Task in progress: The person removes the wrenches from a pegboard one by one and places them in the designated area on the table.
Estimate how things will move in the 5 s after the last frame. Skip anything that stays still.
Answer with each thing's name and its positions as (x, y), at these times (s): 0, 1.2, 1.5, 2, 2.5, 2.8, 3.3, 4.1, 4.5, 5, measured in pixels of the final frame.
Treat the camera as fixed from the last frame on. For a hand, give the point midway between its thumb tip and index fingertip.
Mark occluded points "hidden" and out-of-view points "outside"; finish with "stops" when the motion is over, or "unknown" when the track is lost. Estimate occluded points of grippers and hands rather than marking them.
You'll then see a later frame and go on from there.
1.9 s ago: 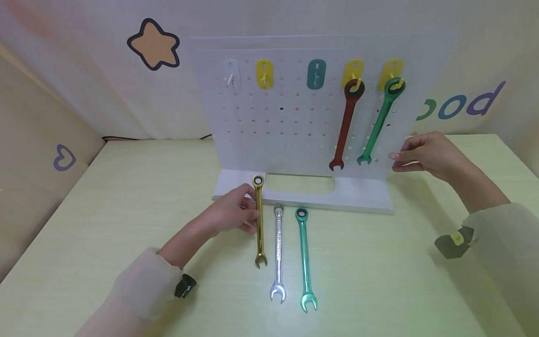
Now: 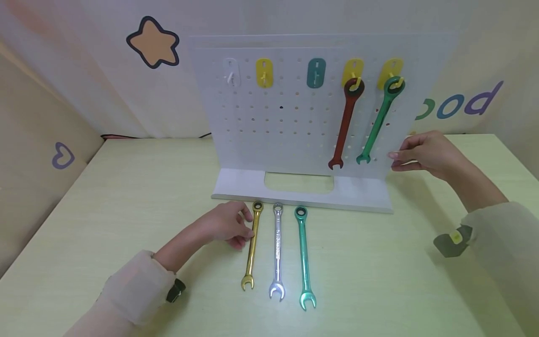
left hand: (257, 225) (258, 214) (260, 209) (269, 191) (276, 180) (279, 175) (285, 167) (311, 154) (324, 146) (341, 135)

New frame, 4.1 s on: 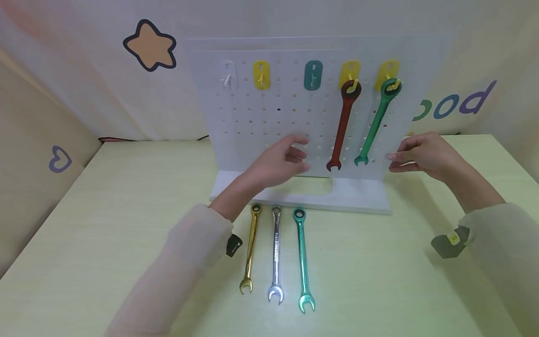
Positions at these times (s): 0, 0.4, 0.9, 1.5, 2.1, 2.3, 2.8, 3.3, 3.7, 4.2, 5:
red wrench: (342, 125) (342, 125) (342, 125) (342, 126) (344, 131) (344, 132) (345, 137) (348, 141) (350, 142) (352, 140) (351, 135)
left hand: (308, 156) (322, 147) (338, 136) (342, 131) (343, 130) (344, 130) (344, 130) (346, 131) (348, 131) (350, 127) (350, 124)

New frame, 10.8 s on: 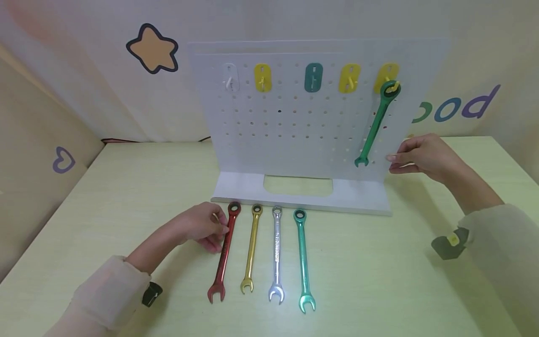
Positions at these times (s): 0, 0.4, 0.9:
left hand: (233, 225) (235, 217) (245, 198)

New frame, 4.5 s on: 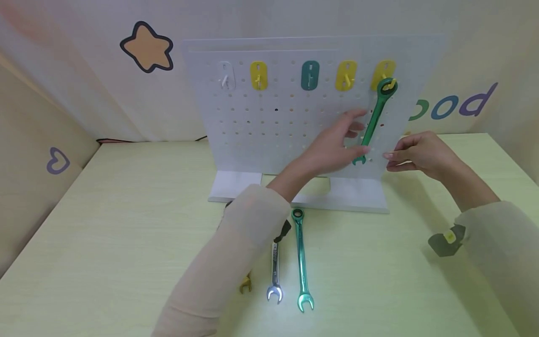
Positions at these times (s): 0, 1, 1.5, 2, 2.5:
green wrench: (373, 123) (378, 134) (382, 140) (391, 143) (392, 140)
left hand: (365, 132) (378, 128) (381, 128) (387, 125) (389, 122)

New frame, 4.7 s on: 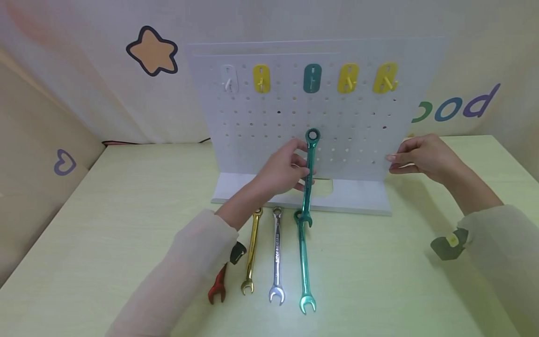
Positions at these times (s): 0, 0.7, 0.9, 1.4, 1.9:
green wrench: (309, 178) (283, 186) (276, 189) (257, 196) (235, 208)
left hand: (310, 160) (285, 167) (279, 170) (261, 177) (241, 187)

